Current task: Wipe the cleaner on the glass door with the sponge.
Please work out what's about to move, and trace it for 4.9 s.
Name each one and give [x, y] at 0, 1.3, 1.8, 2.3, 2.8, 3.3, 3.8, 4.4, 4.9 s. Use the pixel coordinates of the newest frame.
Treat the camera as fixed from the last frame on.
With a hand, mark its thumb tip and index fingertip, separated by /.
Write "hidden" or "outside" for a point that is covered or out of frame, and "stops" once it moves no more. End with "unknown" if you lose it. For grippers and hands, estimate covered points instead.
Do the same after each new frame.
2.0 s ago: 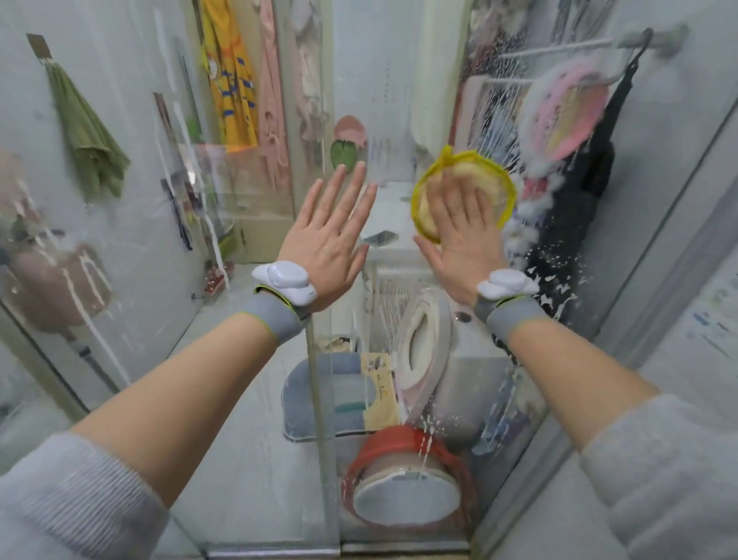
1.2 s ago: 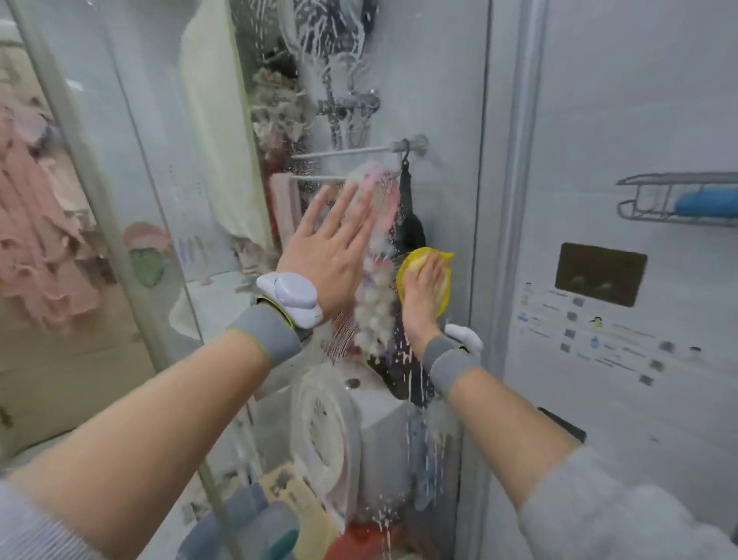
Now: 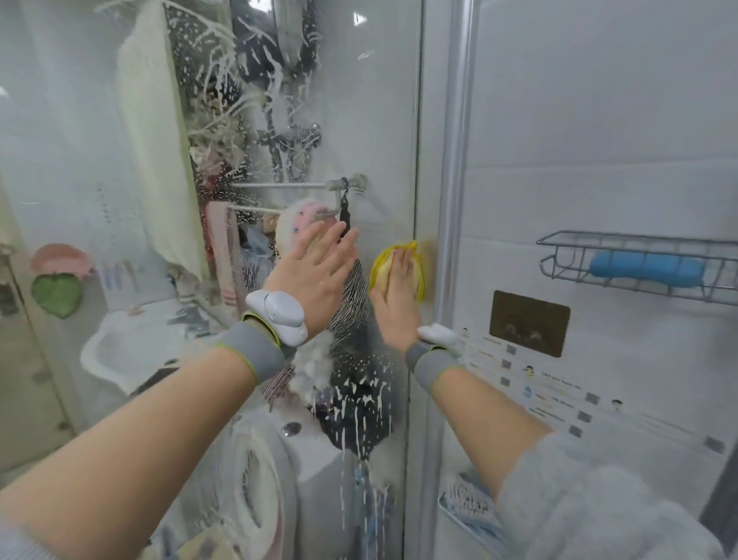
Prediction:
round yellow sponge: [397, 274] [373, 420] [389, 433] [397, 401] [426, 311] [423, 410] [423, 435] [399, 383] [355, 386]
left hand: [337, 278]/[339, 248] [367, 359]/[382, 331] [368, 381]/[383, 352] [362, 403]/[375, 375] [367, 385]/[372, 358] [379, 393]/[393, 359] [373, 413]/[390, 379] [342, 432]/[363, 391] [241, 526]/[273, 468]
right hand: [375, 286]/[403, 253] [365, 412]/[375, 402] [388, 414]/[395, 413] [395, 398]/[395, 424] [420, 327]/[412, 324] [416, 434]/[410, 430] [417, 441]/[408, 427] [400, 390]/[398, 365] [342, 399]/[364, 366]

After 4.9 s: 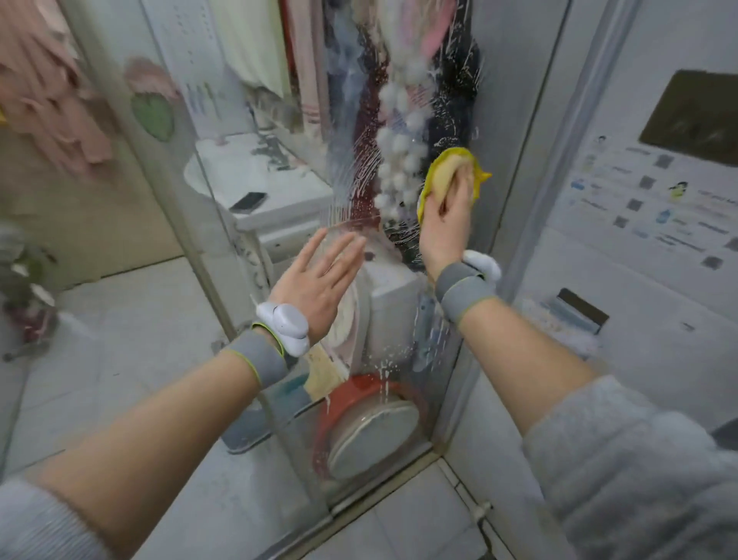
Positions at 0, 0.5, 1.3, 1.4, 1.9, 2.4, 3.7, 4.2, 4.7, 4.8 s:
round yellow sponge: [451, 185] [363, 294] [299, 331] [305, 319] [384, 277] [345, 342] [321, 381] [337, 359] [426, 318] [391, 354]
left hand: [337, 284]/[364, 246] [230, 350]/[239, 284] [213, 394]/[219, 329] [215, 394]/[220, 329] [237, 385]/[227, 327] [271, 367]/[244, 324] [280, 396]/[258, 361] [283, 395]/[255, 364] [321, 363]/[308, 330] [333, 356]/[323, 325]
right hand: [435, 195]/[463, 166] [352, 346]/[337, 283] [332, 373]/[283, 349] [337, 354]/[289, 334] [359, 315]/[365, 269] [338, 376]/[322, 341] [330, 398]/[302, 390] [337, 374]/[315, 367] [400, 325]/[423, 295] [371, 371]/[379, 343]

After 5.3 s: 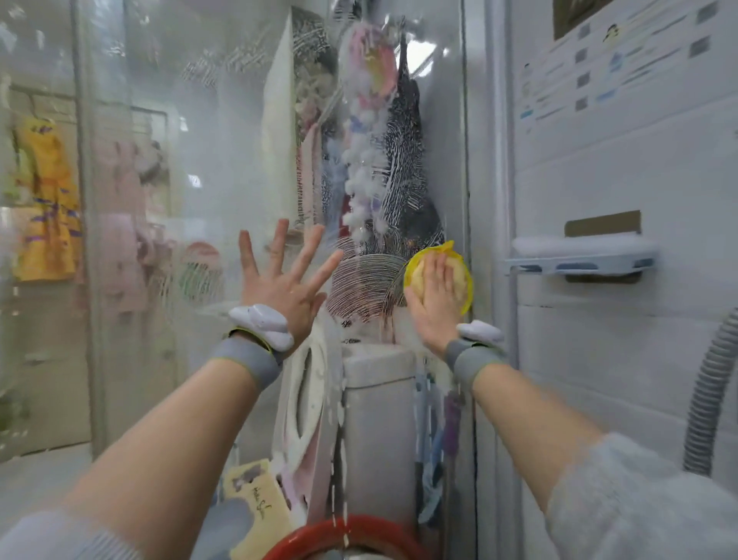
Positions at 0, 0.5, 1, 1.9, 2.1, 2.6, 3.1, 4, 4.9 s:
round yellow sponge: [438, 282] [457, 324] [450, 406] [373, 431] [303, 382] [251, 436] [265, 493] outside outside
left hand: [330, 287]/[342, 243] [334, 289]/[343, 241] [318, 339]/[333, 288] [183, 446]/[196, 376] [163, 455]/[144, 382] [142, 501]/[127, 431] outside/[125, 505] outside outside
right hand: [403, 283]/[431, 252] [432, 324]/[465, 298] [438, 404]/[463, 368] [371, 457]/[340, 418] [288, 421]/[268, 374] [245, 467]/[202, 440] [266, 508]/[228, 485] outside outside

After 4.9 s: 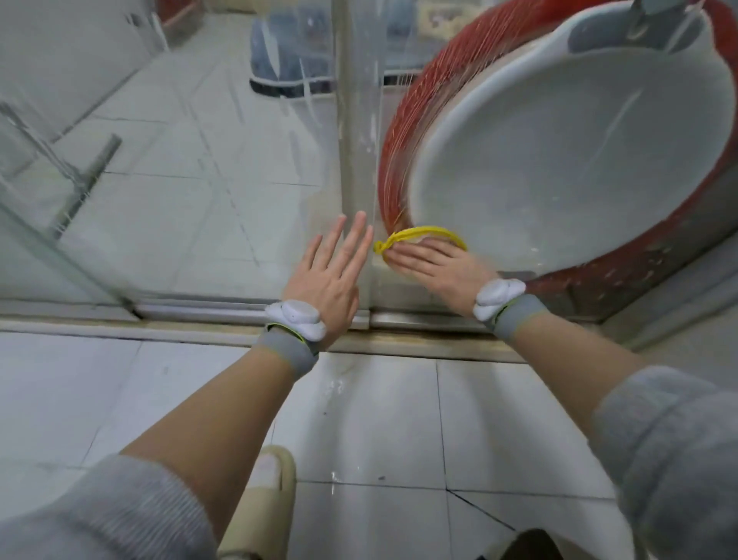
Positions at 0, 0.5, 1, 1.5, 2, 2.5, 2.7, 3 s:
round yellow sponge: [422, 244] [426, 272] [428, 295] [501, 297] [485, 257] outside outside outside
left hand: [347, 291]/[363, 229] [345, 315]/[364, 266] [337, 320]/[363, 276] [343, 338]/[367, 303] [379, 320]/[402, 288] [427, 180]/[482, 83] [457, 111]/outside outside

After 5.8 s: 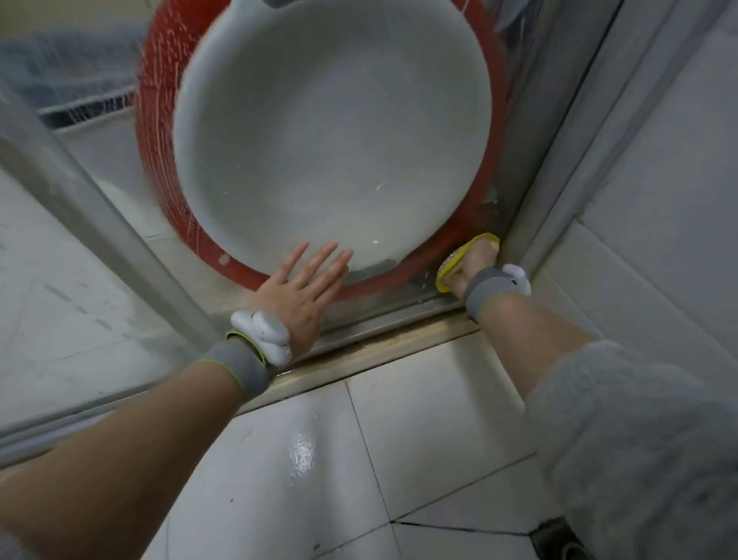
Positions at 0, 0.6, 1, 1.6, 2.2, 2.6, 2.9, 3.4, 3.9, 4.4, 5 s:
round yellow sponge: [467, 261] [384, 303] [468, 285] [416, 315] [273, 304] [296, 192] [402, 242] [423, 287] [402, 305] [377, 325] hidden
left hand: [316, 303]/[337, 265] [333, 335]/[354, 297] [331, 369]/[336, 327] [299, 396]/[300, 352] [245, 396]/[242, 363] [206, 365]/[209, 343] [224, 375]/[224, 356] [244, 395]/[245, 378] [226, 389]/[230, 370] [213, 416]/[217, 402] unknown
right hand: [475, 257]/[458, 262] [384, 295]/[380, 297] [464, 303]/[470, 282] [409, 320]/[403, 315] [286, 294]/[276, 299] [320, 213]/[284, 221] [431, 219]/[389, 220] [421, 309]/[407, 331] unknown

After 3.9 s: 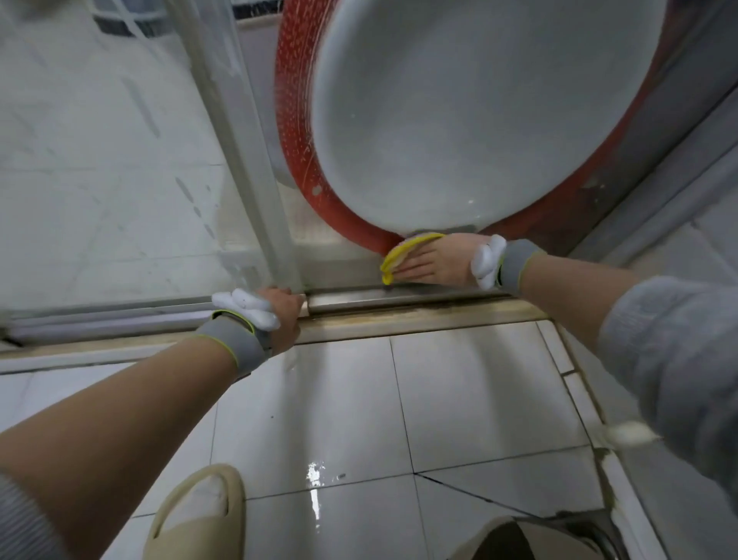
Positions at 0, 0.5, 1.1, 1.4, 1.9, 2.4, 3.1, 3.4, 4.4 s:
round yellow sponge: [469, 275] [443, 288] hidden hidden hidden hidden hidden hidden hidden
left hand: [295, 314]/[297, 299] [283, 335]/[284, 324] unknown

